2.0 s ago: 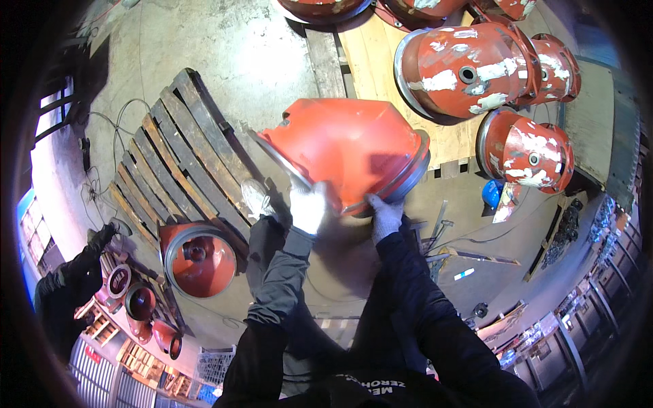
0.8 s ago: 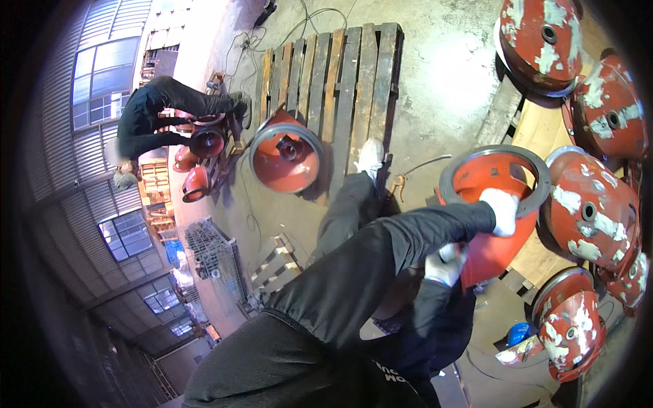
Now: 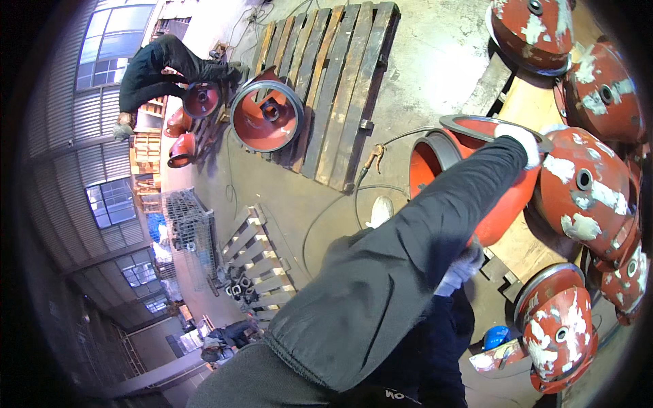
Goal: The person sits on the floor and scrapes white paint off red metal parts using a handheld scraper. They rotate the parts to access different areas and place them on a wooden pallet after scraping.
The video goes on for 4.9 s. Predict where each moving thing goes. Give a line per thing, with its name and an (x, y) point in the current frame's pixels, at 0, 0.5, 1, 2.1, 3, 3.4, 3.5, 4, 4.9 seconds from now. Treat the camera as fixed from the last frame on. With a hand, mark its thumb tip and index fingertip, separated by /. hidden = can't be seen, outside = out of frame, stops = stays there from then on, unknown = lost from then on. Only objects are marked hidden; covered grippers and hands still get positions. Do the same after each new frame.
red metal elbow housing: (480, 178) (444, 191) (474, 188) (463, 195) (480, 191) (469, 189) (472, 190) (481, 188) (501, 204)
left hand: (535, 157)/(524, 150) (444, 224)/(446, 201) (288, 264)/(268, 231) (82, 151)/(64, 134) (344, 277)/(323, 224) (491, 264)/(488, 219) (494, 267)/(494, 225) (429, 212)/(422, 159) (308, 117)/(294, 109)
right hand: (459, 245)/(479, 236) (469, 240)/(501, 239) (483, 223)/(516, 217) (475, 228)/(510, 222) (490, 232)/(528, 224) (502, 264)/(528, 258) (498, 268)/(524, 264) (508, 240)/(537, 240) (511, 246)/(546, 250)

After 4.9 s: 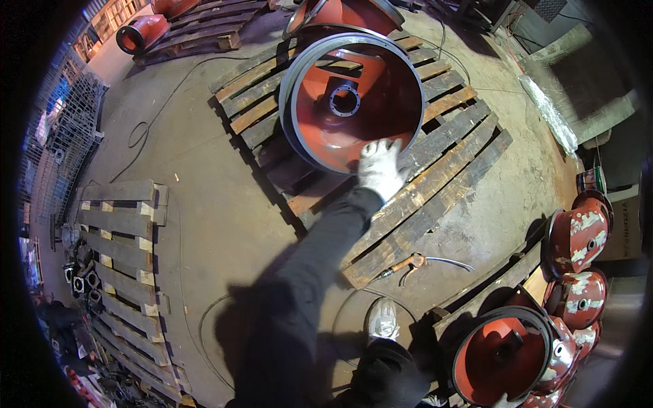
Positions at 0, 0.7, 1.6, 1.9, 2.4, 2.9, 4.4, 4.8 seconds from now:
red metal elbow housing: (503, 355) (496, 354) (511, 360) (519, 372) (515, 359) (525, 361) (519, 339) (509, 364)
left hand: (404, 169)/(395, 139) (406, 143)/(407, 130) (526, 336)/(543, 320) (530, 343)/(537, 335) (549, 327)/(545, 320) (508, 388)/(512, 375) (503, 353)/(504, 316) (480, 383)/(493, 346)
right hand: (509, 385)/(533, 386) (501, 392)/(525, 391) (497, 384)/(521, 387) (495, 399)/(507, 396) (489, 398)/(491, 396) (491, 392)/(496, 389) (504, 391)/(512, 387) (531, 381)/(546, 383)

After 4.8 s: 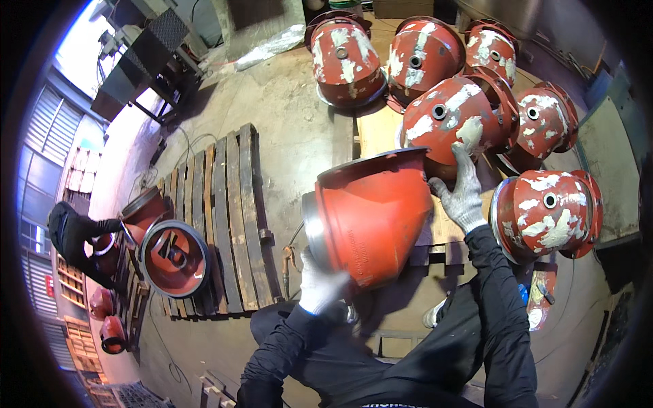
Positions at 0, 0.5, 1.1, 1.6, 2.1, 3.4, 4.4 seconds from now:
red metal elbow housing: (367, 219) (385, 232) (405, 243) (407, 239) (409, 237) (390, 223) (386, 217)
handheld metal scraper: (546, 294) (546, 294) (546, 294) (546, 294) (546, 294) (546, 294) (546, 318)
left hand: (350, 268)/(314, 244) (347, 282)/(330, 246) (374, 299)/(362, 263) (372, 284)/(353, 249) (373, 279)/(352, 245) (339, 217)/(324, 195) (333, 211)/(310, 197)
right hand: (433, 179)/(455, 149) (433, 187)/(438, 198) (462, 213)/(459, 225) (457, 236)/(452, 217) (414, 235)/(412, 203) (530, 325)/(535, 321) (536, 326)/(546, 325)

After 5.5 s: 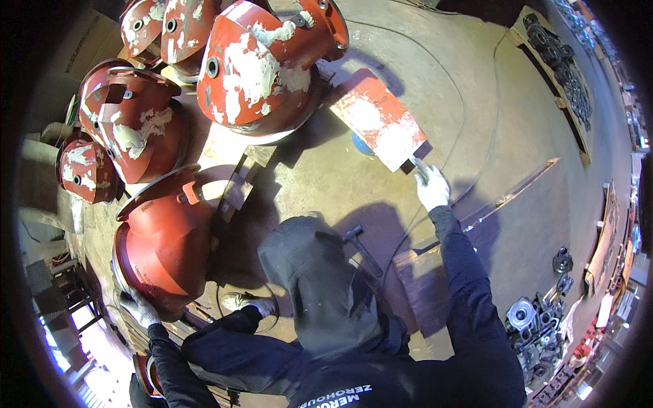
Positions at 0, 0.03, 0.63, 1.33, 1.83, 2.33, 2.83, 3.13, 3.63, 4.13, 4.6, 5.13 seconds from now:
handheld metal scraper: (411, 161) (411, 163) (400, 169) (361, 130) (170, 231) (160, 251) (159, 249) (163, 265) (160, 265) (162, 262) (161, 250) (161, 262)
left hand: (129, 287)/(122, 290) (129, 287)/(122, 290) (131, 285)/(126, 288) (141, 282)/(134, 284) (144, 290)/(137, 287) (140, 291)/(135, 287) (142, 288)/(134, 286) (143, 288)/(135, 285) (142, 288)/(134, 285) (141, 288)/(133, 286) (138, 291)/(132, 289) (139, 294)/(134, 290)
right hand: (415, 178)/(414, 162) (413, 178)/(412, 163) (403, 180)/(403, 170) (385, 140)/(373, 135) (192, 228)/(192, 224) (184, 254)/(173, 245) (180, 255)/(168, 245) (184, 271)/(170, 258) (183, 269)/(169, 261) (182, 266)/(164, 257) (180, 257)/(166, 247) (181, 268)/(166, 257)

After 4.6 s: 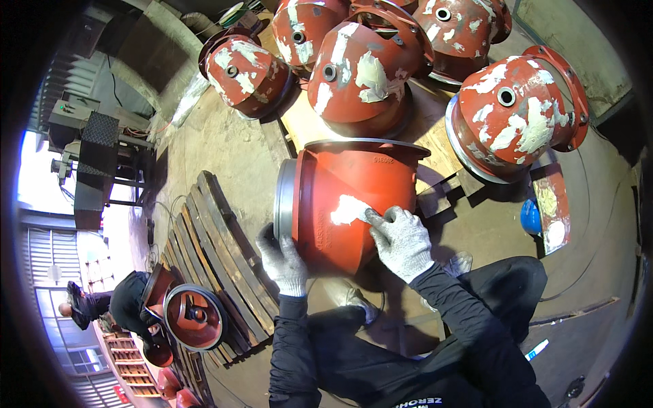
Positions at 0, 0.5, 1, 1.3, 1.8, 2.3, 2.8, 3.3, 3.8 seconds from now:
red metal elbow housing: (347, 206) (346, 205) (345, 205) (347, 204) (344, 203) (334, 199) (326, 194) (323, 195) (336, 199)
handheld metal scraper: (365, 213) (364, 228) (348, 242) (349, 241) (374, 240) (389, 214) (438, 108) (413, 114) (433, 150)
left hand: (284, 234)/(271, 225) (279, 237)/(269, 228) (277, 234)/(268, 227) (276, 231)/(269, 226) (272, 230)/(265, 222) (255, 220)/(248, 214) (244, 215)/(241, 212) (275, 248)/(256, 243) (281, 242)/(267, 244)
right hand: (377, 232)/(367, 212) (379, 245)/(367, 223) (367, 261)/(357, 244) (371, 261)/(361, 243) (383, 262)/(382, 249) (395, 242)/(393, 222) (418, 125)/(421, 119) (402, 136)/(400, 126) (435, 128)/(425, 137)

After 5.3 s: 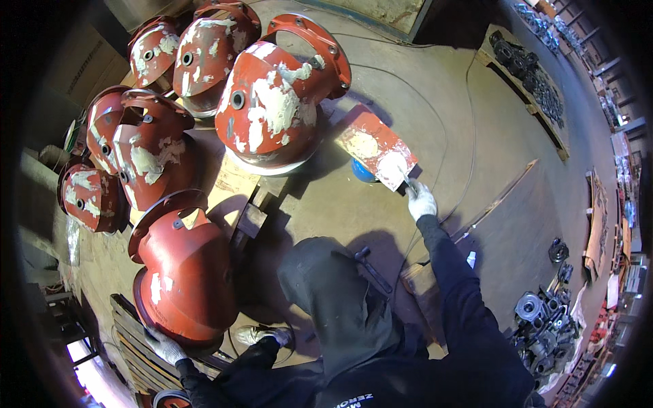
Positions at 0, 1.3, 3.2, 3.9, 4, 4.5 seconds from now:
red metal elbow housing: (186, 273) (183, 275) (163, 288) stops
handheld metal scraper: (404, 180) (377, 184) (182, 237) (169, 246) (173, 241) (175, 237)
left hand: (148, 327)/(144, 327) (151, 328)/(148, 329) (158, 316)/(138, 310) stops
right hand: (408, 190)/(410, 180) (381, 181)/(376, 184) (192, 251)/(187, 236) (181, 255)/(168, 247) (186, 251)/(173, 242) (186, 249)/(178, 239)

